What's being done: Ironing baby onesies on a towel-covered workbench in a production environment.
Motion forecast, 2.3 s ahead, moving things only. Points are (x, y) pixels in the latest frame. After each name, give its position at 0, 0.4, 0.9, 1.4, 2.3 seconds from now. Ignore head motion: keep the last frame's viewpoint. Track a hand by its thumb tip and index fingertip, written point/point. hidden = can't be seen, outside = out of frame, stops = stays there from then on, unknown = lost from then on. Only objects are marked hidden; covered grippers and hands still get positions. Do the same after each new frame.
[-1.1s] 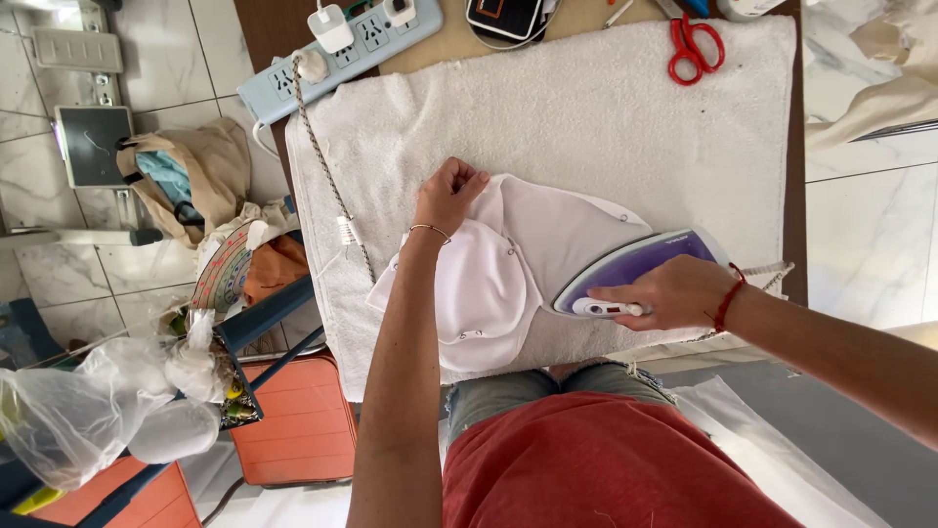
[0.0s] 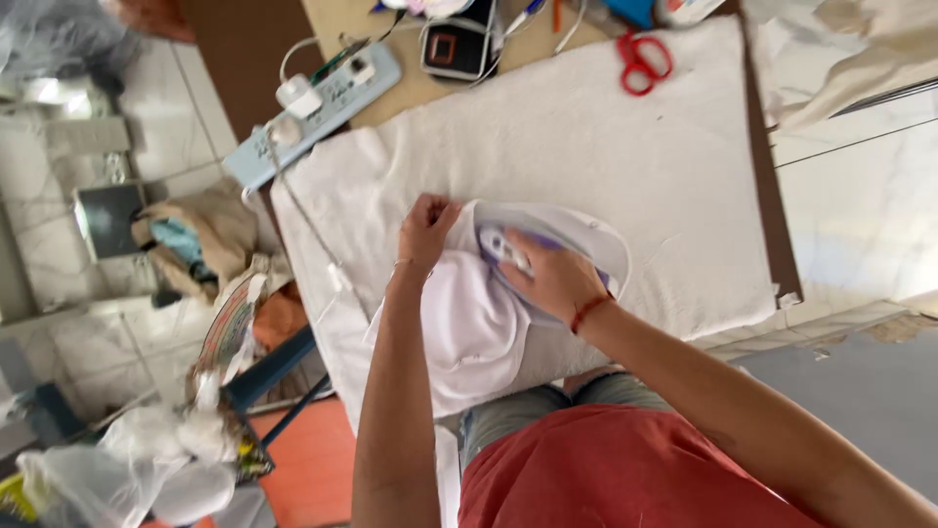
purple and white iron: (539, 268) (641, 288) (530, 250) (710, 284) (718, 317)
white baby garment: (495, 301) (498, 294) (495, 297) (499, 296) (506, 411)
left hand: (461, 203)/(451, 210) (459, 202)/(450, 209) (453, 201)/(448, 208) (462, 214)/(453, 224) (440, 478)/(440, 471)
right hand: (506, 267)/(506, 232) (622, 283)/(630, 247) (502, 246)/(502, 214) (708, 263)/(725, 238) (604, 436)/(597, 405)

